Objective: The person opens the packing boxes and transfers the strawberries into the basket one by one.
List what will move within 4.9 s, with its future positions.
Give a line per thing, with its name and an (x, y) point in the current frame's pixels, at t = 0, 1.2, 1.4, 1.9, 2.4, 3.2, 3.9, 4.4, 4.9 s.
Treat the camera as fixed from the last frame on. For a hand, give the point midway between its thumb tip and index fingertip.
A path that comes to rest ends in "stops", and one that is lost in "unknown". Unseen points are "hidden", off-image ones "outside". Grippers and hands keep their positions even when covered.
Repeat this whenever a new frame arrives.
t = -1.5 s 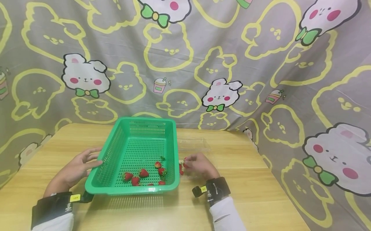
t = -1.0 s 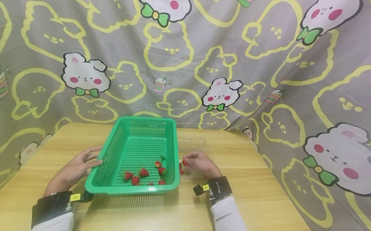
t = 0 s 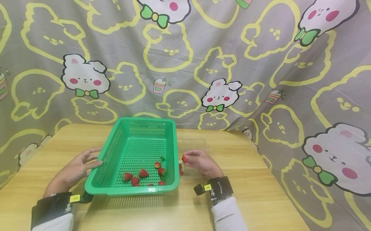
red strawberry: (184, 158) (181, 157) (179, 157) (153, 180) stops
red strawberry: (181, 172) (181, 172) (181, 172) (181, 172) (181, 172) (181, 172) (182, 170) (183, 168) (184, 163)
right hand: (184, 159) (182, 157) (180, 158) (181, 156) (182, 158) (181, 170) (185, 172) (183, 167) (184, 165)

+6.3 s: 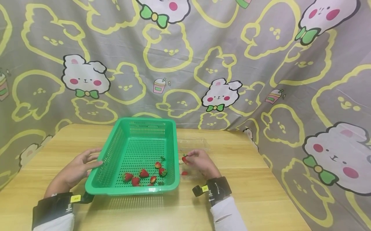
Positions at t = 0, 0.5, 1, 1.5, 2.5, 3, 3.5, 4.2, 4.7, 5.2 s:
red strawberry: (185, 159) (184, 157) (182, 157) (179, 158) (176, 158) (163, 180) stops
red strawberry: (184, 173) (184, 173) (184, 173) (184, 173) (184, 173) (184, 173) (184, 173) (185, 172) (183, 167) (183, 165)
right hand: (186, 159) (185, 158) (185, 157) (181, 157) (177, 158) (179, 157) (186, 170) (185, 174) (183, 169) (184, 167)

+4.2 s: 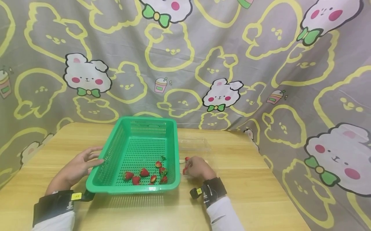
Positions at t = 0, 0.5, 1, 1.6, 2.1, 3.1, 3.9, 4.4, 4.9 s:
red strawberry: (185, 171) (184, 166) (183, 164) (183, 161) (182, 159) (182, 157) (179, 157) (150, 177) (150, 177)
right hand: (185, 174) (183, 169) (184, 167) (183, 163) (183, 162) (182, 158) (179, 158) (179, 157) (190, 153)

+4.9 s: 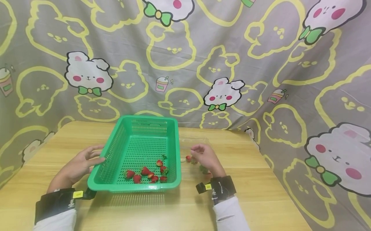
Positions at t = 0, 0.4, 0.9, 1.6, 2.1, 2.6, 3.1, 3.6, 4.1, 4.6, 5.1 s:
red strawberry: (188, 158) (188, 158) (188, 161) (188, 160) (188, 157) (186, 157) (186, 156) (185, 155) (184, 153) (181, 151) (178, 152)
right hand: (191, 152) (190, 157) (187, 162) (186, 163) (186, 159) (185, 158) (186, 157) (186, 155) (184, 154) (181, 152) (179, 152)

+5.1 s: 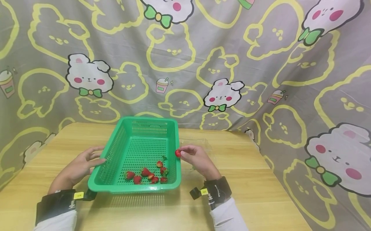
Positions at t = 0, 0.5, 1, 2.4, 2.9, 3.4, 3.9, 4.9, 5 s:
red strawberry: (179, 153) (166, 176) stops
red strawberry: hidden hidden hidden (189, 160) (188, 158) (187, 155) (186, 153) (180, 154) (179, 154)
right hand: (179, 153) (189, 153) (194, 164) (189, 162) (188, 159) (187, 156) (187, 154) (180, 154) (179, 154)

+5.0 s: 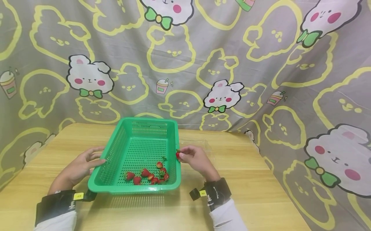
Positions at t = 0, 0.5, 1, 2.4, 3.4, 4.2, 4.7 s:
red strawberry: (179, 155) (165, 181) stops
red strawberry: hidden (202, 171) (202, 171) (194, 166) (194, 165) (192, 165) (190, 168)
right hand: (179, 154) (192, 152) (202, 162) (197, 171) (194, 164) (191, 161) (191, 158)

